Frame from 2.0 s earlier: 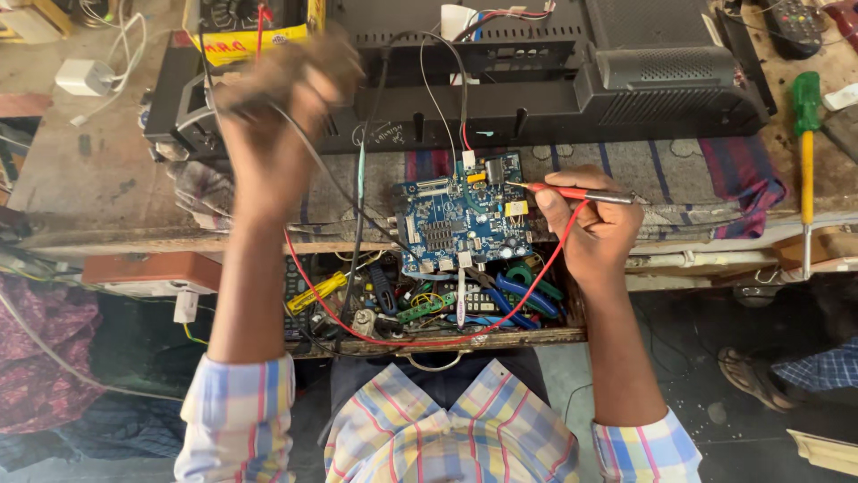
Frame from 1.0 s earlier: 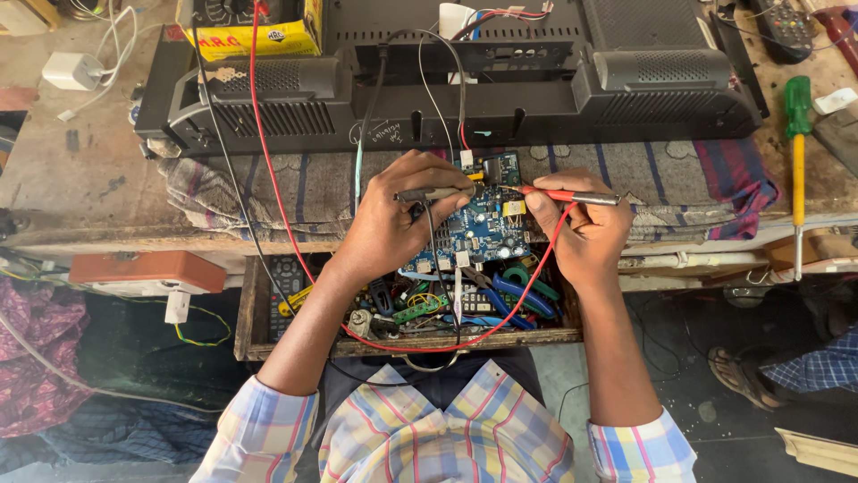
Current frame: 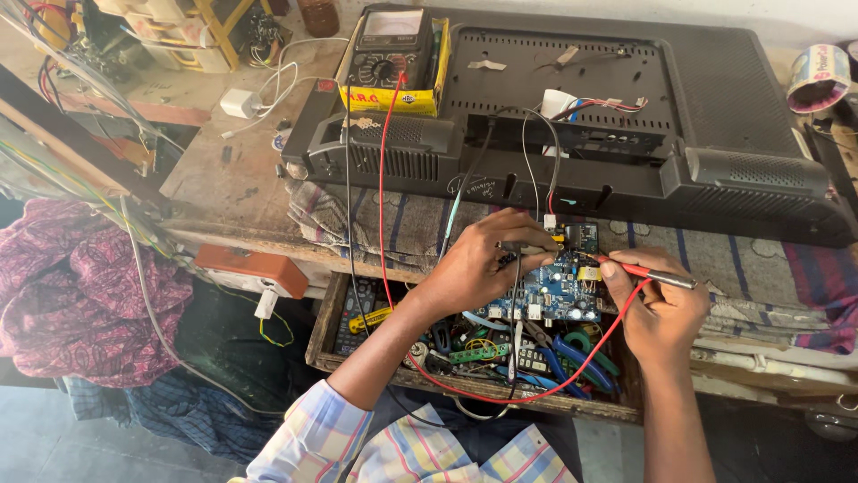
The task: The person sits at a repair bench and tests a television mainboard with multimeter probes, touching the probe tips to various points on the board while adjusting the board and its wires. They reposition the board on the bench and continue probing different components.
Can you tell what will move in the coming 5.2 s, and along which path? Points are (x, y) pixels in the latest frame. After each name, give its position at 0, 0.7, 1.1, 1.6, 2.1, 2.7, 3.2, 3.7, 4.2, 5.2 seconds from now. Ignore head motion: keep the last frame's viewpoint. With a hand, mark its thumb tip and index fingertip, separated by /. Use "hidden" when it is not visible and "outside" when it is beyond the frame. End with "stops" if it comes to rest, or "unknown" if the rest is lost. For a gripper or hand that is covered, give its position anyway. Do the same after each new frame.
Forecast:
black multimeter probe: (528, 248) (527, 248) (517, 248) (524, 247) (506, 229) (527, 232) (534, 231) (537, 231) (535, 233) (530, 227)
left hand: (548, 261)/(551, 247) (546, 261)/(553, 246) (543, 260)/(546, 244) (547, 262)/(553, 244) (546, 250)/(548, 237) (560, 252)/(561, 238) stops

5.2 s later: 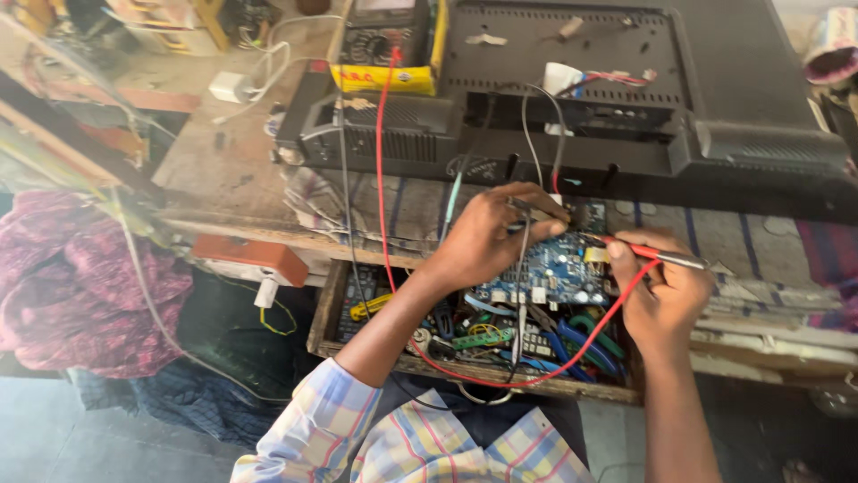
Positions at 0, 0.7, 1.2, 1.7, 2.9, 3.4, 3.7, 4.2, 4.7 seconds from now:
blue TV mainboard: (550, 258) (550, 258) (543, 256) (545, 251) (547, 238) stops
red multimeter probe: (649, 252) (671, 257) (667, 272) (672, 273) (713, 269) (712, 278) (705, 278) stops
black multimeter probe: (534, 211) (523, 210) (432, 292) (445, 296) (469, 304) stops
left hand: (560, 231)/(556, 223) (556, 228)/(554, 216) (464, 291)/(456, 268) (480, 300)/(462, 271) (497, 315)/(479, 281) (492, 317)/(474, 282) stops
right hand: (617, 245)/(623, 238) (639, 245)/(645, 231) (635, 261)/(645, 247) (614, 275)/(650, 243) (644, 266)/(693, 228) (644, 270)/(691, 235) (642, 275)/(687, 238) (649, 271)/(686, 238) (654, 270)/(682, 238)

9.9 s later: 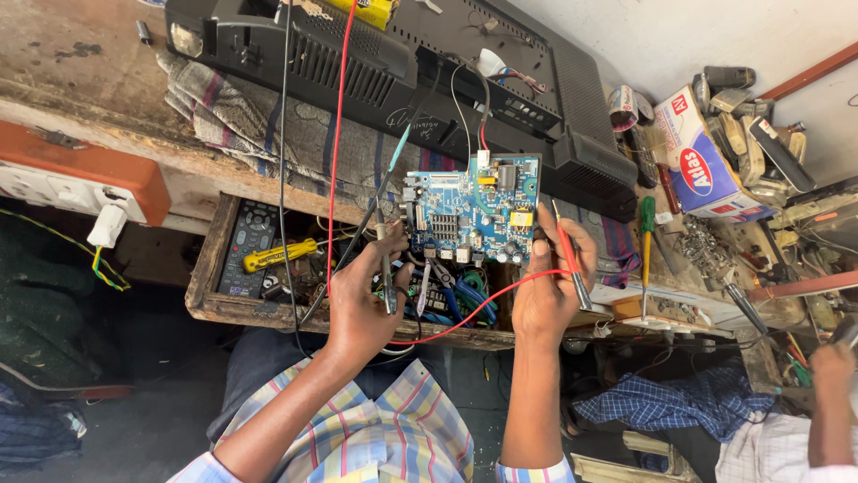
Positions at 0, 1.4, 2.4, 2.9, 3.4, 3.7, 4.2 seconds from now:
blue TV mainboard: (471, 213) (464, 232) (468, 233) (475, 231) (468, 231) (464, 237) (460, 233)
red multimeter probe: (570, 256) (547, 228) (547, 230) (568, 250) (545, 260) (529, 277) (518, 284)
black multimeter probe: (385, 262) (388, 278) (369, 275) (358, 270) (368, 271) (365, 273) (361, 272)
left hand: (405, 272)/(399, 238) (419, 281)/(406, 260) (407, 277)/(393, 252) (394, 273)/(379, 250) (391, 274)/(389, 248) (391, 273)/(385, 249) (386, 272)/(379, 247)
right hand: (541, 245)/(563, 226) (508, 225)/(540, 213) (519, 220)/(531, 221) (545, 230)/(544, 230) (531, 246)/(528, 241) (512, 259)/(519, 253) (488, 267)/(509, 256)

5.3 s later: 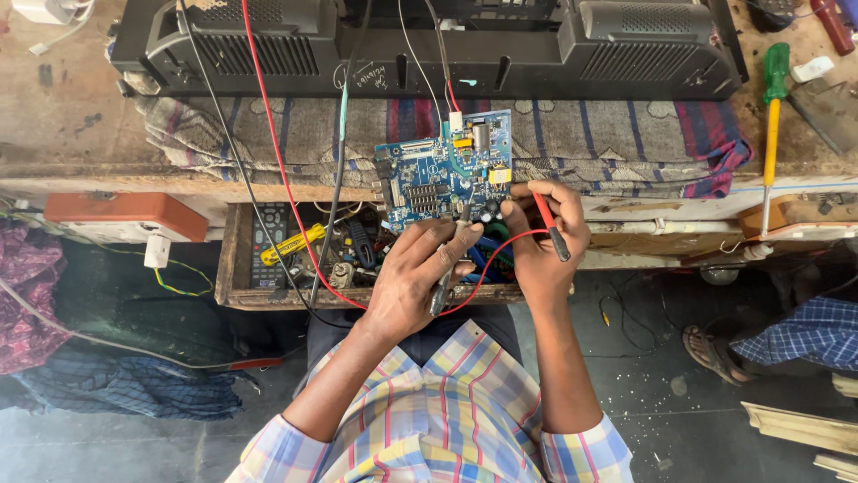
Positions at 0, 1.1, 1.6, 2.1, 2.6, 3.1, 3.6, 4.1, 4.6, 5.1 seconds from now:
red multimeter probe: (547, 219) (558, 222) (564, 230) (560, 229) (557, 228) (558, 228) (556, 230) (544, 231) (534, 226) (532, 225)
black multimeter probe: (449, 266) (438, 272) (434, 272) (435, 272) (435, 275) (436, 275) (436, 276) (438, 271) (449, 262) (451, 263)
left hand: (473, 269)/(476, 224) (464, 262)/(471, 219) (457, 260)/(463, 217) (459, 259)/(464, 218) (457, 261)/(466, 217) (461, 261)/(468, 218) (462, 264)/(468, 220) (462, 260)/(465, 220) (465, 248)/(470, 211) (463, 251)/(474, 211)
right hand: (504, 204)/(529, 185) (519, 205)/(541, 189) (539, 213)/(542, 193) (534, 212)/(546, 200) (530, 211)/(543, 199) (531, 210)/(545, 199) (530, 214)/(546, 203) (516, 215)/(530, 202) (504, 210)/(513, 196) (503, 210)/(511, 196)

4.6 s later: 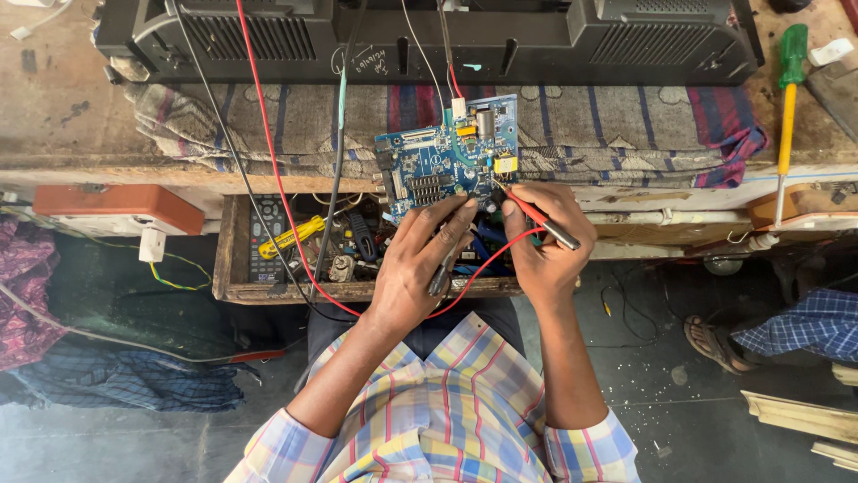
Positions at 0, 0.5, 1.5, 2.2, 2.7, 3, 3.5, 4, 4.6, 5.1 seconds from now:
left hand: (468, 241)/(473, 202) (466, 244)/(477, 202) (453, 257)/(473, 202) (452, 250)/(474, 198) (450, 249)/(475, 198) (460, 259)/(475, 199) (459, 248)/(475, 197) (459, 244)/(474, 196) (458, 258)/(475, 204) (465, 242)/(476, 203)

